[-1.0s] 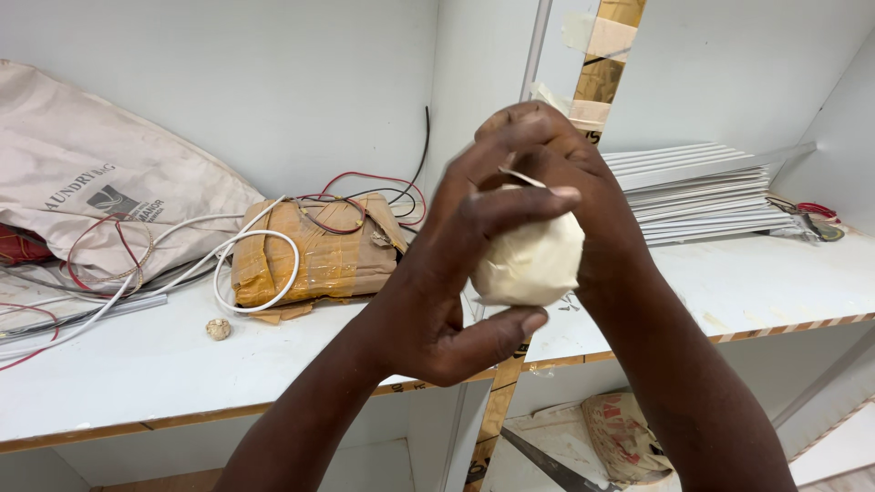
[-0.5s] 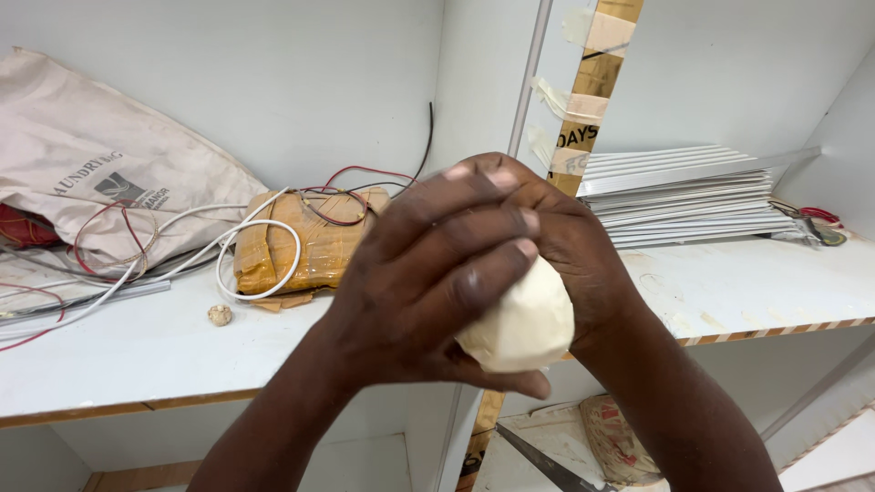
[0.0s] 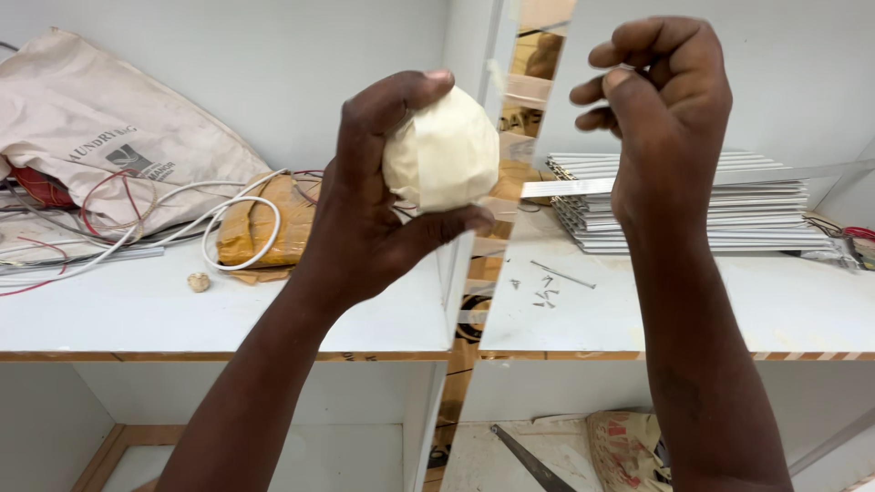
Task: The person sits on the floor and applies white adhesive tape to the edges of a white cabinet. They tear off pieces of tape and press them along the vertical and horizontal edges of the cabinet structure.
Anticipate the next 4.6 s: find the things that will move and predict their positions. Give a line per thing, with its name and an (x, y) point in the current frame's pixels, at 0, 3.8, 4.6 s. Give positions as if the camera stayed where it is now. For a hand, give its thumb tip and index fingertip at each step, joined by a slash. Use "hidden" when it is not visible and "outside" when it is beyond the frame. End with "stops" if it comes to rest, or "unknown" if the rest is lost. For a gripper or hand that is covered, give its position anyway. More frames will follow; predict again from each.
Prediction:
ball of crumpled masking tape: (442, 150) (546, 116) (438, 329)
left hand: (496, 229)/(422, 91) (566, 156)/(548, 70) (465, 386)/(433, 284)
right hand: (614, 85)/(616, 56) (275, 49)/(298, 61) (540, 393)/(523, 411)

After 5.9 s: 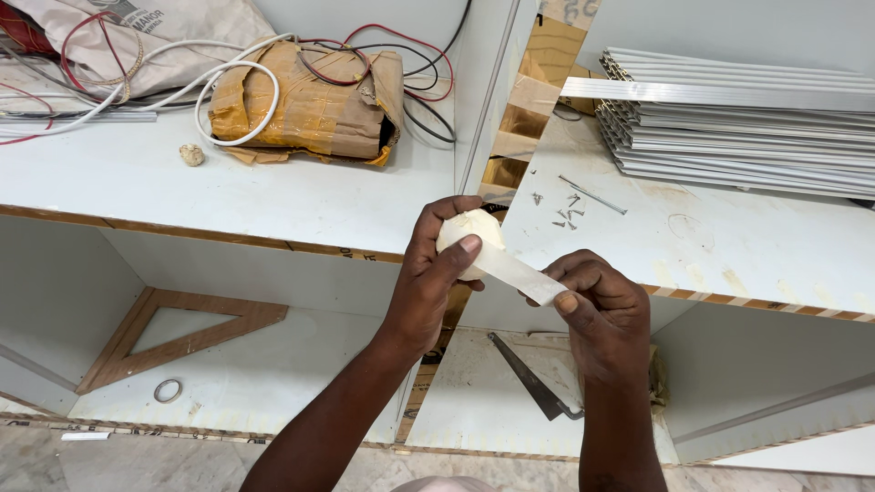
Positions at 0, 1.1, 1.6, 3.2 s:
ball of crumpled masking tape: (469, 242) (505, 286) (504, 306) hidden
left hand: (471, 240)/(474, 205) (465, 231)/(510, 195) (500, 288)/(526, 263) unknown
right hand: (559, 293)/(555, 299) (522, 320)/(536, 257) (507, 341)/(532, 289) outside

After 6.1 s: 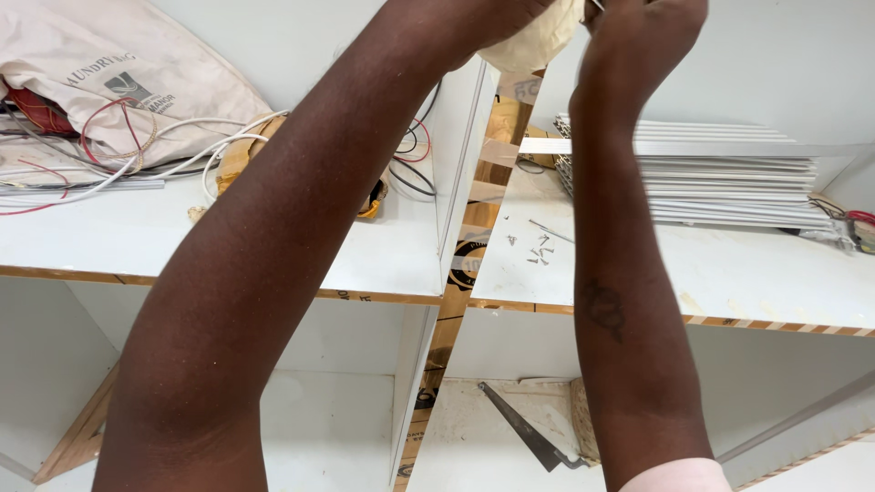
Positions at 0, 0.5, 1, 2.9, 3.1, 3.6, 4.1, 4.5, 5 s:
ball of crumpled masking tape: hidden (506, 54) (527, 83) (474, 24) (466, 27) (451, 34) (436, 40) (457, 71) (556, 66)
strip of masking tape: (596, 5) (698, 14) (697, 38) hidden hidden hidden hidden hidden (610, 72)
strip of masking tape: hidden hidden hidden (533, 22) (533, 22) (533, 22) (525, 24) (515, 26) (655, 43)
right hand: outside outside (672, 10)/outside (567, 12)/outside (551, 41)/outside (545, 43)/(551, 14) (525, 52)/(545, 20) (536, 35)/(541, 33) (647, 51)/(640, 56)

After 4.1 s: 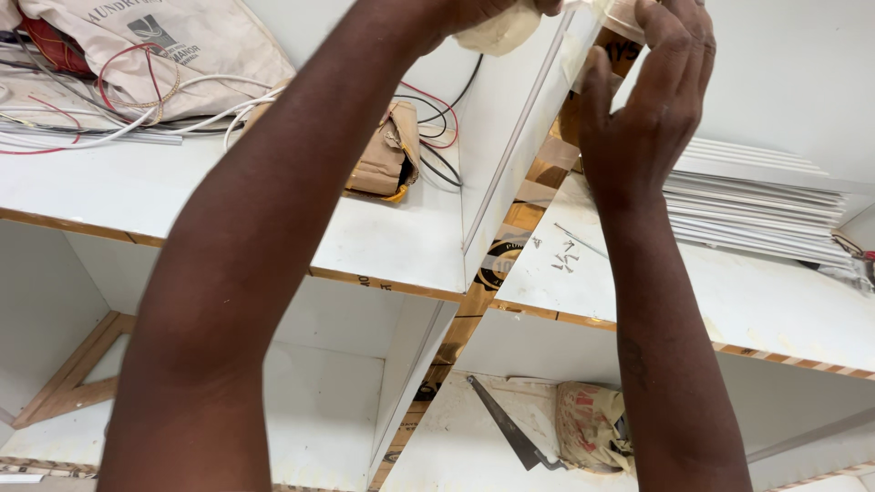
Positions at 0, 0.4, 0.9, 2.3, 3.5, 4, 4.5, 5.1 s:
ball of crumpled masking tape: (498, 23) (523, 61) (653, 69) (533, 251) (508, 292) (512, 109) (521, 96) (516, 135)
strip of masking tape: hidden hidden (685, 79) (620, 319) hidden hidden hidden hidden
strip of masking tape: (618, 16) (619, 18) (755, 53) (624, 284) hidden hidden hidden hidden
left hand: outside/(535, 1) (581, 38)/(568, 29) (723, 17)/(672, 30) (556, 302)/(542, 193) (537, 296)/(538, 272) (565, 49)/(541, 23) (559, 52)/(557, 49) (569, 86)/(559, 96)
right hand: (603, 47)/(639, 14) (619, 29)/(630, 28) (733, 60)/(721, 64) (557, 275)/(569, 239) (565, 250)/(564, 235) (529, 178)/(565, 148) (526, 184)/(552, 159) (545, 159)/(587, 151)

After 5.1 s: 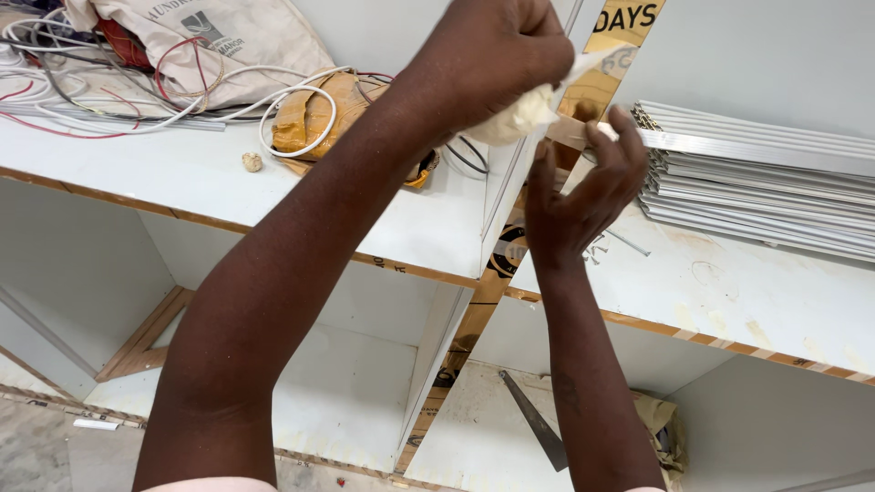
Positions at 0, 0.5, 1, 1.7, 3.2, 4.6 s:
ball of crumpled masking tape: (509, 113) (568, 177) (494, 186) (520, 225) (504, 245) (508, 249)
strip of masking tape: (599, 60) (631, 81) (684, 80) (696, 154) (561, 253) hidden
left hand: (562, 61)/(553, 71) (622, 110)/(604, 125) (476, 95)/(504, 132) (522, 161)/(531, 169) (505, 181)/(524, 182) (492, 199)/(509, 195)
right hand: (549, 140)/(590, 131) (605, 71)/(628, 91) (673, 60)/(649, 66) (710, 146)/(674, 144) (523, 242)/(531, 221) (512, 291)/(536, 257)

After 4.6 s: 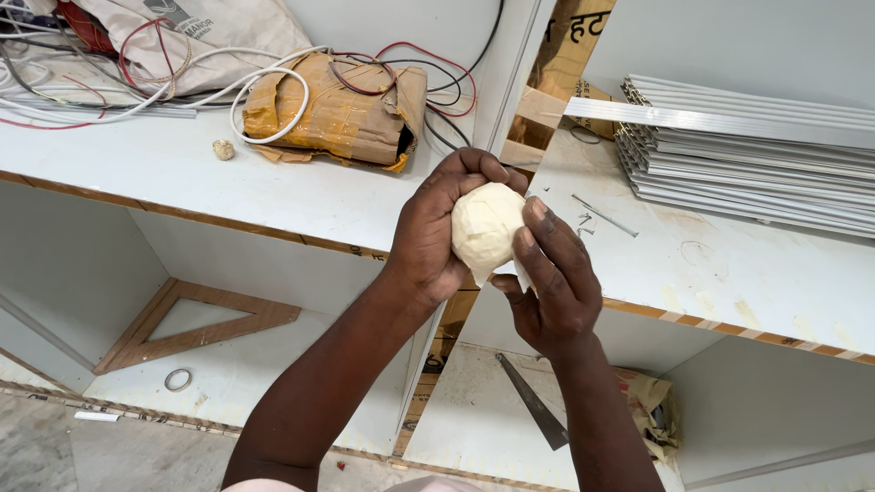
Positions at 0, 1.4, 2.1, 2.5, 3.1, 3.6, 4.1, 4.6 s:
ball of crumpled masking tape: (489, 227) (469, 304) (524, 321) (573, 320) (464, 318) (410, 236) (481, 63) (474, 90)
left hand: (472, 177)/(489, 171) (480, 312)/(473, 272) (542, 346)/(521, 288) (584, 361)/(552, 263) (436, 261)/(512, 274) (436, 237)/(448, 226) (503, 59)/(496, 36) (494, 85)/(486, 80)
right hand: (494, 270)/(517, 234) (466, 349)/(511, 301) (539, 341)/(560, 310) (605, 311)/(568, 272) (449, 335)/(473, 297) (409, 291)/(456, 240) (410, 277)/(428, 249) (460, 292)/(467, 273)

